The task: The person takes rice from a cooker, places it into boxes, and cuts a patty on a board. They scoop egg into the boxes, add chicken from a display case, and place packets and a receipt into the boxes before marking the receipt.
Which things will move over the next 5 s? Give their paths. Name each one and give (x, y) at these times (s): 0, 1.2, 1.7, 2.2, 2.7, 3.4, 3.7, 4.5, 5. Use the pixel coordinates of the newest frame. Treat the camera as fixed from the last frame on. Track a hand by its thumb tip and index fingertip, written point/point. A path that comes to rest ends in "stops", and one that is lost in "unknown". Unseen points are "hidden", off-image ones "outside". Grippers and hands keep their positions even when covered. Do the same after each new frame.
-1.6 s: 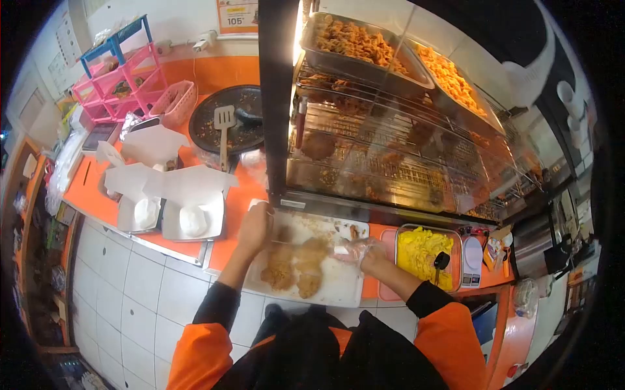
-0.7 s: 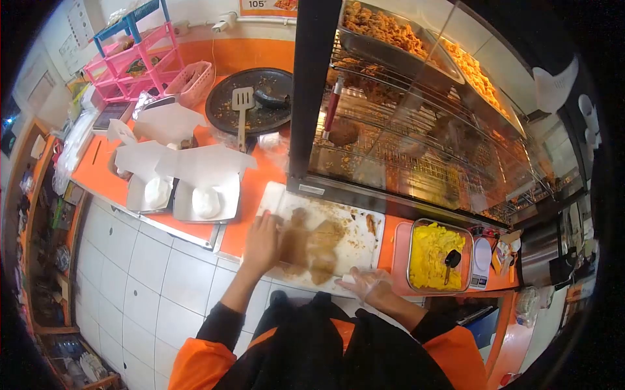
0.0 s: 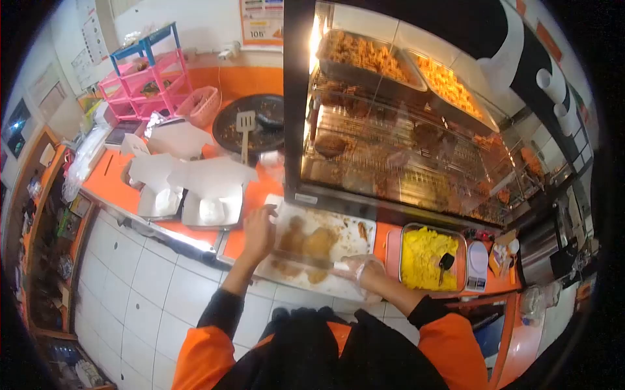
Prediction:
large knife with white handle: (311, 261) (332, 223) stops
golden fried chicken patty: (318, 252) (320, 225) (228, 208) stops
brown fried chicken patty: (290, 246) (290, 246) (290, 246) (290, 246) (288, 250) (172, 203) (170, 205) (175, 202) (175, 202)
small black scoop: (445, 263) (445, 263) (445, 263) (445, 263) (445, 263) (445, 263) (445, 263) (446, 260) (429, 257)
left hand: (267, 224)/(270, 213) (205, 287)/(204, 284) (198, 232)/(197, 229) (189, 222)/(188, 217) (168, 231)/(168, 229) (161, 205)/(147, 198) (163, 217)/(153, 201) (355, 272)/(366, 261) (383, 307)/(405, 285)
right hand: (335, 271)/(343, 261) (307, 229)/(309, 218) (247, 215)/(249, 193) (233, 223)/(236, 200) (282, 272)/(276, 233) (172, 209)/(161, 194) (175, 205)/(166, 199) (438, 261)/(450, 261) (423, 257)/(436, 259)

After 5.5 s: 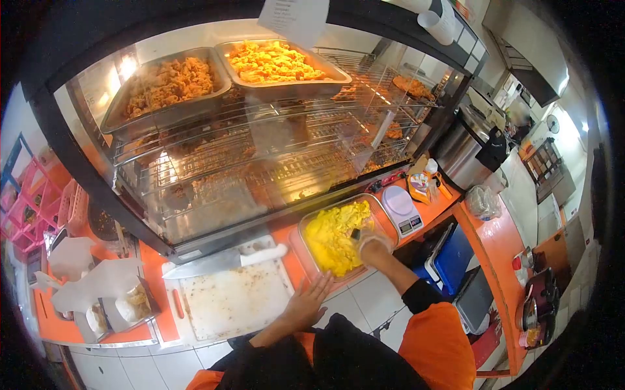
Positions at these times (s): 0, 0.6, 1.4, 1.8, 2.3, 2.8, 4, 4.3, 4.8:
small black scoop: (355, 235) (334, 230) (87, 305) (172, 264) (354, 207) (352, 224) (358, 218) (349, 231) (352, 229)
left hand: (326, 308)/(330, 280) (315, 312)/(320, 288) (139, 351)/(133, 346) (203, 322)/(202, 313) (321, 302)/(326, 275) (324, 293)/(328, 273) unknown
right hand: (355, 247)/(359, 234) (331, 230)/(339, 241) (113, 318)/(92, 295) (187, 281)/(182, 259) (347, 226)/(351, 212) (344, 234)/(346, 224) (353, 236)/(352, 223) (339, 237)/(353, 223) (350, 236)/(353, 231)

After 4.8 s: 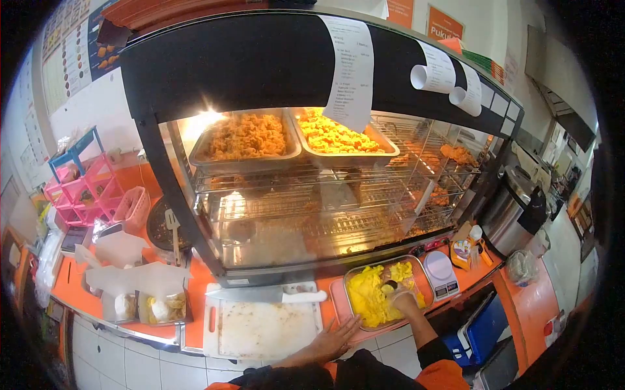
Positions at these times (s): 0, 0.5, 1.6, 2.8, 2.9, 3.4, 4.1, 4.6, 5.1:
small black scoop: (390, 288) (397, 282) (101, 296) (402, 289) (395, 288) (384, 278) (271, 285) (104, 292) (192, 283)
left hand: (351, 345)/(358, 322) (349, 345)/(355, 321) (130, 368)/(125, 360) (194, 330)/(197, 329) (201, 333)/(204, 332) (199, 336)/(202, 334) (169, 347)/(169, 344) (122, 371)/(120, 367) (126, 335)/(127, 333)
right hand: (387, 294)/(390, 290) (386, 293)/(389, 293) (116, 310)/(116, 306) (393, 296)/(399, 290) (392, 290)/(398, 284) (376, 277)/(388, 281) (271, 300)/(271, 291) (121, 313)/(111, 283) (193, 297)/(203, 275)

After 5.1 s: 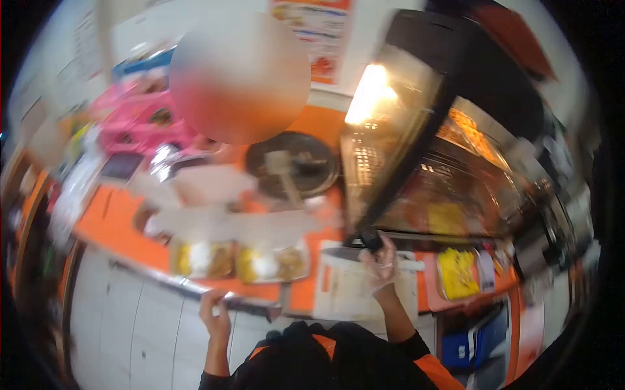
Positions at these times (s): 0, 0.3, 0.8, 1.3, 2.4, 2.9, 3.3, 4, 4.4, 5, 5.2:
small black scoop: (371, 240) (474, 271) (457, 271) stops
curled white paper receipt: (554, 143) (554, 143) (554, 143) (554, 140) (543, 152) stops
breaded fried chicken patty: hidden hidden hidden hidden hidden hidden (550, 195) (521, 179) (521, 177) (519, 233) (470, 266)
left hand: (220, 299)/(224, 297) (320, 273)/(324, 270) (508, 224)/(516, 218) (561, 153)/(566, 131) (532, 179)/(530, 183) (520, 213)/(515, 212) (482, 240)/(475, 255) (472, 259)/(468, 257) (478, 255)/(473, 256) (455, 269)/(452, 271) (433, 288)/(430, 287)
right hand: (362, 254)/(378, 232) (466, 283)/(479, 274) (494, 257)/(495, 252) (561, 140)/(559, 130) (562, 129)/(554, 121) (572, 143)/(569, 130) (582, 183)/(586, 175) (528, 188)/(524, 179) (528, 174)/(523, 169) (524, 224)/(524, 218) (478, 258)/(472, 255)

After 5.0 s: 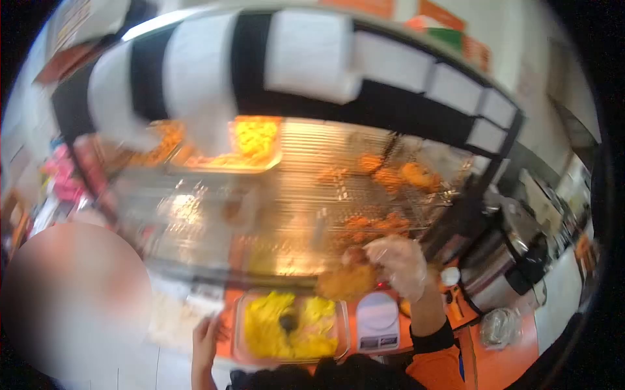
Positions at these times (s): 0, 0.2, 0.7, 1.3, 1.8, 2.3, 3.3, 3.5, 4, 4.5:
large knife with white handle: (182, 295) (182, 295) (182, 295) (178, 316) (182, 331) (173, 321) (174, 315) (175, 315) (170, 306) (172, 310)
breaded fried chicken patty: (347, 282) (216, 320) (154, 312) stops
left hand: (214, 319)/(223, 321) (162, 325)/(170, 326) (112, 328)/(120, 330) (122, 284)/(118, 279) (136, 292)/(135, 289) (132, 285)/(130, 282) (136, 282)/(135, 282) (134, 281)/(133, 281) (131, 274)/(130, 276) (136, 279)/(133, 280)
right hand: (369, 263)/(363, 251) (217, 312)/(216, 306) (185, 306)/(186, 298) (193, 327)/(181, 322) (184, 336)/(199, 331) (176, 329)/(181, 324) (174, 318)/(195, 316) (175, 317)/(195, 316) (166, 312)/(182, 305) (170, 317)/(187, 309)

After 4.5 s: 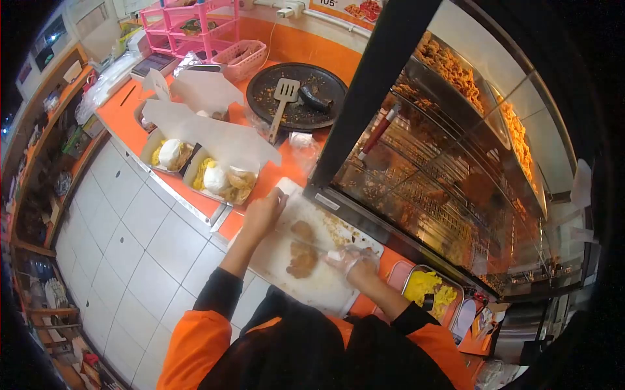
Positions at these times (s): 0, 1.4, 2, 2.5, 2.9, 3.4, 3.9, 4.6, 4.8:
large knife with white handle: (309, 245) (307, 240) (308, 233) (319, 259) (318, 260) (319, 253) (323, 224) (302, 219) (302, 219)
left hand: (285, 198)/(278, 197) (286, 219)/(285, 215) (293, 248)/(284, 246) (289, 206)/(284, 206) (301, 212)/(291, 214) (300, 200)/(292, 199) (195, 284)/(195, 286) (172, 246)/(171, 241) (196, 216)/(204, 218)
right hand: (323, 264)/(338, 255) (317, 295)/(318, 283) (324, 271)/(337, 263) (337, 290)/(350, 278) (339, 280)/(356, 271) (332, 275)/(347, 271) (347, 253)/(361, 244) (190, 212)/(193, 206) (206, 213)/(210, 208)

